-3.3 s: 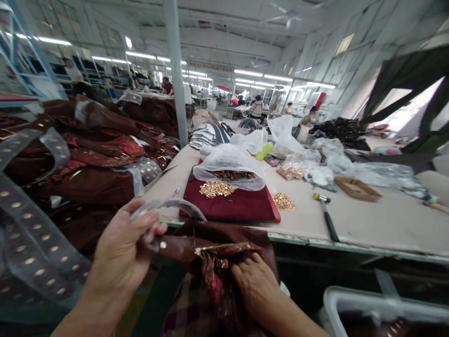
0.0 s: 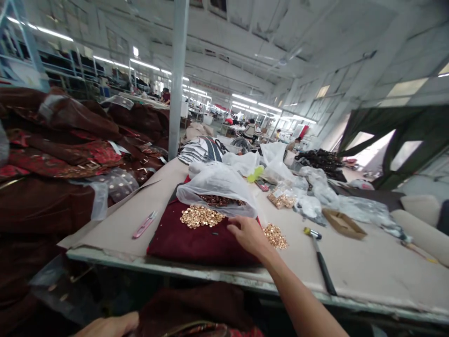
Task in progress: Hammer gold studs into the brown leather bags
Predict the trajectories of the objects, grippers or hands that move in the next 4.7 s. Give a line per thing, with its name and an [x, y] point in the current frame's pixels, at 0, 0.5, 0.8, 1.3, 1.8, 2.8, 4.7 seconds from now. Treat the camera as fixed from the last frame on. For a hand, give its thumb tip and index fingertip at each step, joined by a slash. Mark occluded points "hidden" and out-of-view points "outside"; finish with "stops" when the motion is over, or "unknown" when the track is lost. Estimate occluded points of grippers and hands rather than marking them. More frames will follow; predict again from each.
brown leather bag with studded strap: hidden hidden hidden outside outside outside [223, 291]
black-handled hammer with yellow tip: [320, 259] [320, 259] [320, 259] [320, 259] [320, 259] [320, 259] [302, 245]

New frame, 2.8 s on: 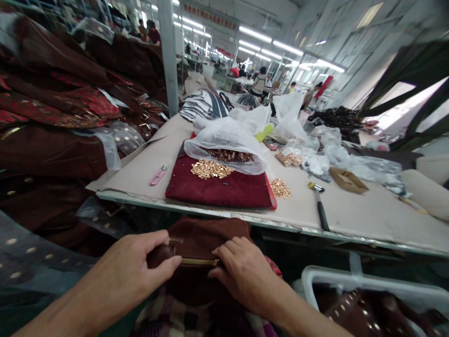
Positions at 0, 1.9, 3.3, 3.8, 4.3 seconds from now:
brown leather bag with studded strap: [207, 260] [233, 224] [231, 220] [233, 214] [221, 227]
black-handled hammer with yellow tip: [320, 205] [311, 196] [321, 207] [312, 207] [312, 207]
left hand: [177, 253]/[163, 258] [224, 207]/[232, 191] [226, 207]/[234, 194] [203, 203]/[217, 186] [198, 201]/[188, 206]
right hand: [210, 275]/[215, 258] [317, 209]/[318, 200] [320, 214]/[324, 212] [290, 200]/[288, 197] [276, 196]/[274, 198]

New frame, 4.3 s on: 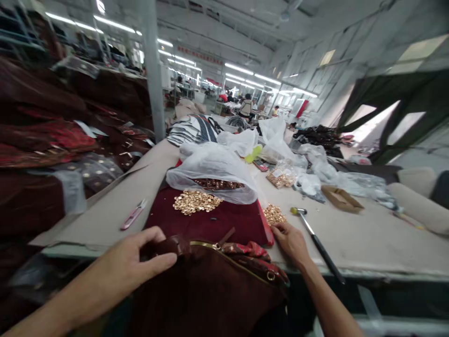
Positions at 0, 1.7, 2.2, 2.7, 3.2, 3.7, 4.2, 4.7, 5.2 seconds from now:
brown leather bag with studded strap: [203, 295] hidden outside outside [262, 327] [258, 316] [254, 307] [259, 323] [277, 336]

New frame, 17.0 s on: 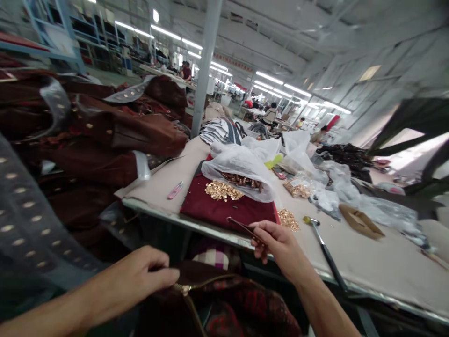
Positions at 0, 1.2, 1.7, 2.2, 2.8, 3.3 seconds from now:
brown leather bag with studded strap: [217, 304] outside outside [220, 299] [233, 241] [239, 243]
brown leather zipper pull strip: [245, 229] hidden [229, 321] [242, 255] [250, 219] [252, 221]
left hand: [175, 272]/[156, 289] [179, 300]/[153, 302] [170, 287]/[141, 296] unknown
right hand: [253, 228]/[248, 232] outside/[214, 323] [242, 325]/[241, 327] [222, 268]/[224, 272] [248, 220]/[241, 213] [330, 259]/[331, 257]

